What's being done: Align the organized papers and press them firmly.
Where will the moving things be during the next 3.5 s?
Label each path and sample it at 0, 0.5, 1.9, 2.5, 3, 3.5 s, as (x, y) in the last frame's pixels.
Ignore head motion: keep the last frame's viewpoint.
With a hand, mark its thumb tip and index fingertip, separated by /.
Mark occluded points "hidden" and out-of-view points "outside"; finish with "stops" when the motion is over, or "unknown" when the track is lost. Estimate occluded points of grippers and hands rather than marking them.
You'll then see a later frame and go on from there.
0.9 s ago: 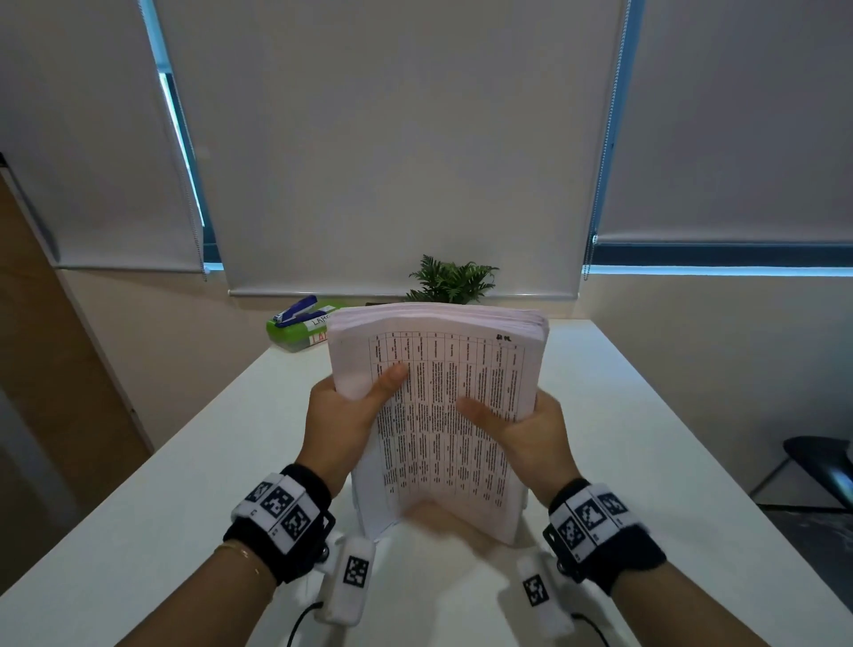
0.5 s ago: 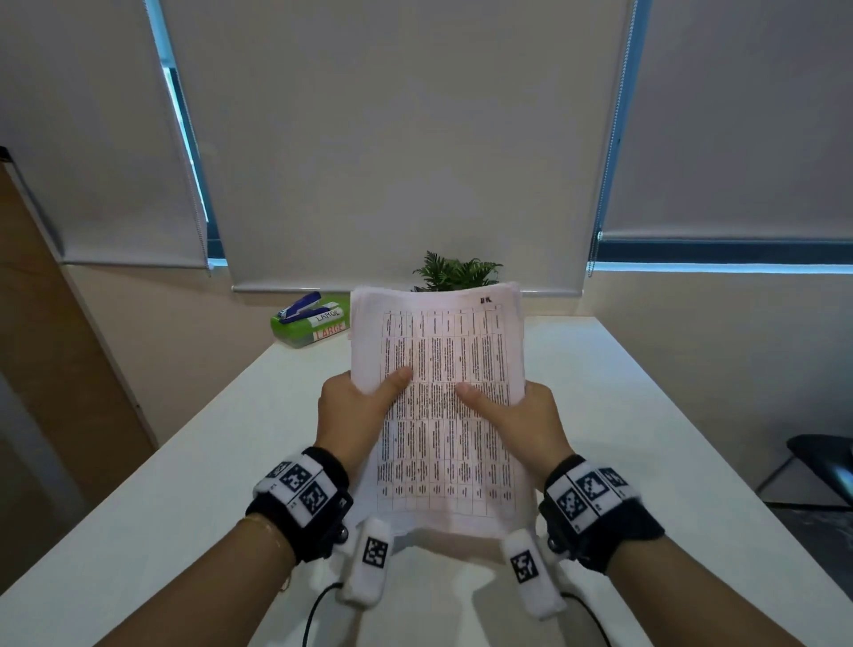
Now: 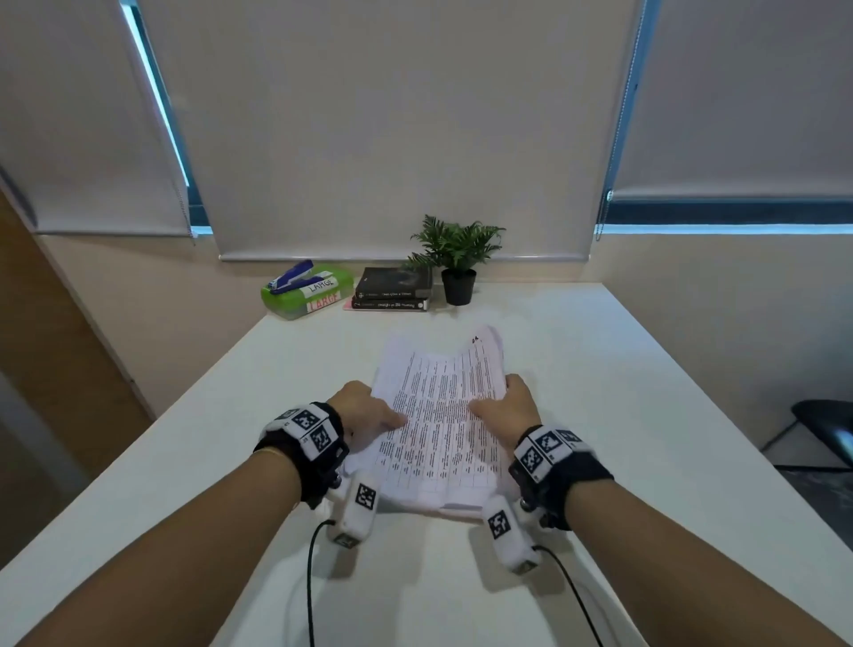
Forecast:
left hand: (409, 409)/(375, 404) (402, 426)/(373, 429) (415, 375)/(394, 354) (439, 410)/(412, 365) (444, 402)/(411, 366) (428, 441)/(397, 410)
right hand: (475, 403)/(486, 388) (489, 417)/(496, 362) (467, 372)/(475, 355) (439, 394)/(460, 367) (439, 394)/(459, 368) (435, 432)/(457, 416)

